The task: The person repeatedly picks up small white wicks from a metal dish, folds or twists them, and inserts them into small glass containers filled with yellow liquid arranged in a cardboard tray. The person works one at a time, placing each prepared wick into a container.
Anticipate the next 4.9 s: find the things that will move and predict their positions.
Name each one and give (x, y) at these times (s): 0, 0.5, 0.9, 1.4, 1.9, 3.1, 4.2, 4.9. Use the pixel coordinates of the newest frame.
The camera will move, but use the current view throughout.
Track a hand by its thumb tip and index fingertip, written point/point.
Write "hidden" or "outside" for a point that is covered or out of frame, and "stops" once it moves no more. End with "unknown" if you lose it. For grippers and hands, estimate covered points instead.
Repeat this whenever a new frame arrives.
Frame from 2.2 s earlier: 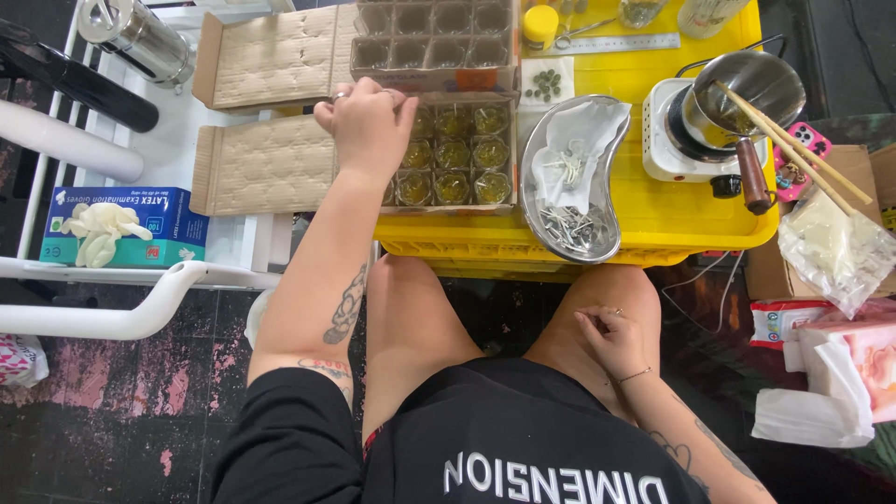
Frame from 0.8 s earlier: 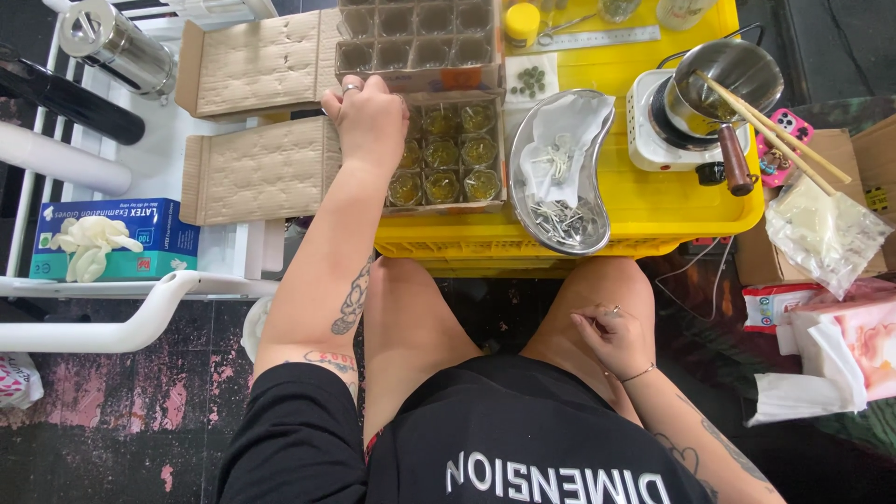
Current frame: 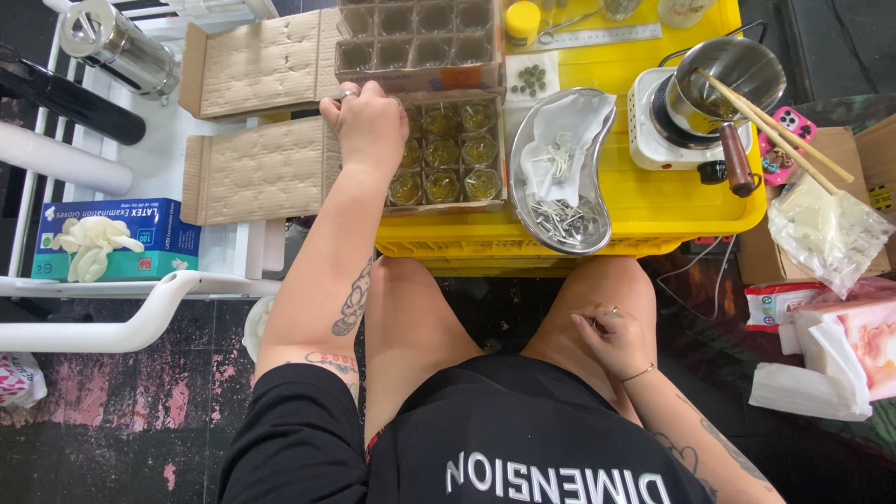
small white candle wick with metal base: hidden hidden hidden hidden hidden hidden (560, 142) (544, 230)
left hand: (396, 121)/(396, 123) (395, 122)/(396, 124) (400, 122)/(398, 121) (389, 118)/(386, 118) (407, 188)/(403, 180) (447, 247)/(445, 236) (517, 225)/(519, 208) (528, 252)/(538, 245)
right hand: (575, 319)/(577, 313) (574, 319)/(576, 312) (574, 318)/(577, 312) (574, 320)/(577, 316) (583, 221)/(588, 212) (557, 155)/(556, 142) (562, 156)/(555, 154) (554, 240)/(542, 233)

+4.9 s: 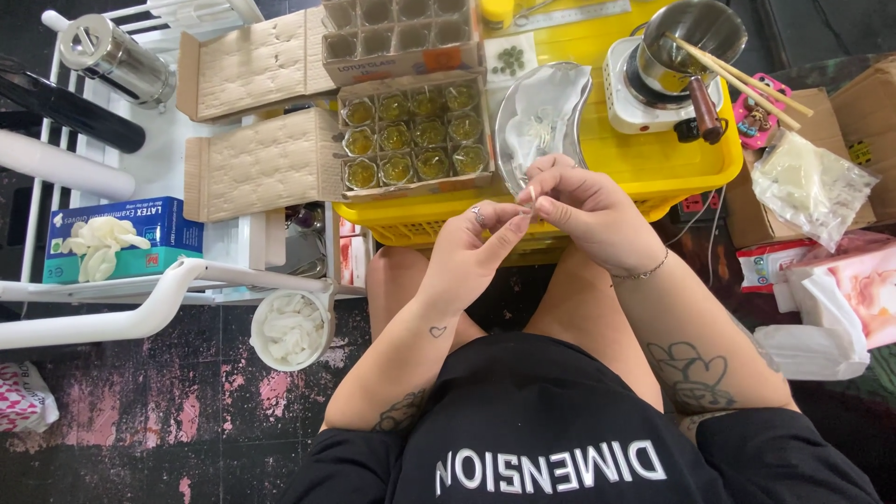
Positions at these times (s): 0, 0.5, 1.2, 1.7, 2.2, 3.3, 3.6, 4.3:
small white candle wick with metal base: (531, 200) (537, 214) (540, 225) (523, 233) (497, 227) (428, 207) stops
left hand: (517, 223)/(527, 217) (520, 235)/(535, 225) (516, 244)/(531, 241) (506, 248)/(522, 243) (484, 247)/(500, 241) (431, 225)/(428, 210) (437, 225)/(436, 215) (432, 230)/(438, 213)
right hand: (540, 207)/(529, 202) (550, 209)/(547, 205) (551, 221)/(540, 204) (539, 220)/(534, 212) (508, 212)/(500, 205) (434, 195)/(426, 185) (435, 196)/(428, 186) (438, 229)/(427, 212)

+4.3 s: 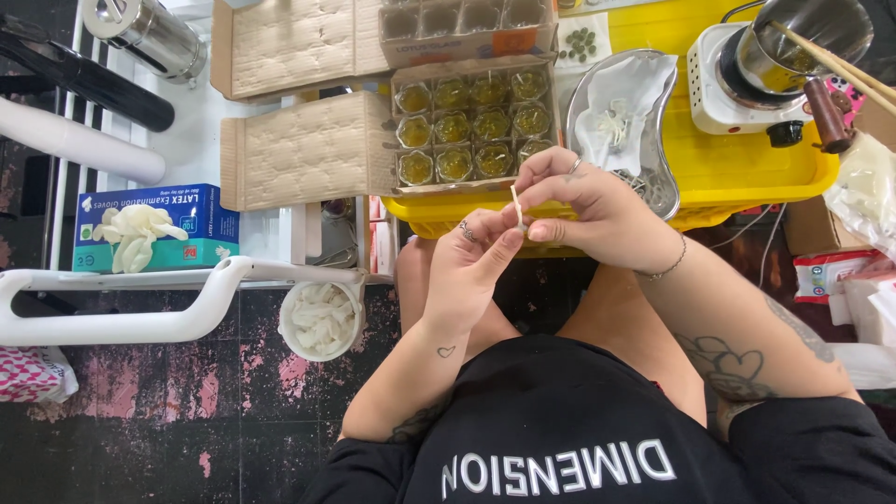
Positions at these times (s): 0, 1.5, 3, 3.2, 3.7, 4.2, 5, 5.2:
small white candle wick with metal base: (518, 209) (525, 239) (520, 209) (518, 209) (517, 214) (502, 223) (512, 232) (512, 234)
left hand: (513, 236)/(519, 217) (517, 227)/(515, 211) (502, 206)/(494, 197) (500, 207)/(492, 200) (499, 212)/(489, 205) (512, 240)/(494, 193) (503, 226)/(485, 229) (509, 224)/(480, 226)
right hand: (530, 239)/(519, 219) (551, 251)/(516, 223) (534, 228)/(528, 213) (535, 228)/(530, 216) (535, 228)/(526, 217) (529, 233)/(522, 223) (523, 243)/(519, 237) (524, 242)/(519, 234)

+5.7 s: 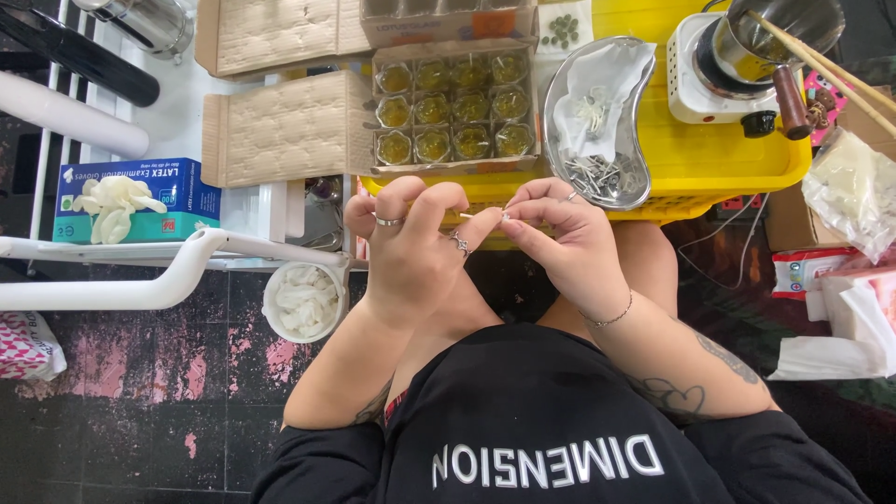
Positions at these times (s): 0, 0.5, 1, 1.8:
small white candle wick with metal base: (493, 216) (488, 213) (489, 213) (436, 132)
left hand: (494, 211)/(473, 210) (477, 220)/(469, 201) (476, 217)/(465, 202) (426, 134)/(418, 128)
right hand: (508, 230)/(505, 221) (512, 223)/(508, 213) (513, 224)/(506, 216) (532, 253)/(515, 241)

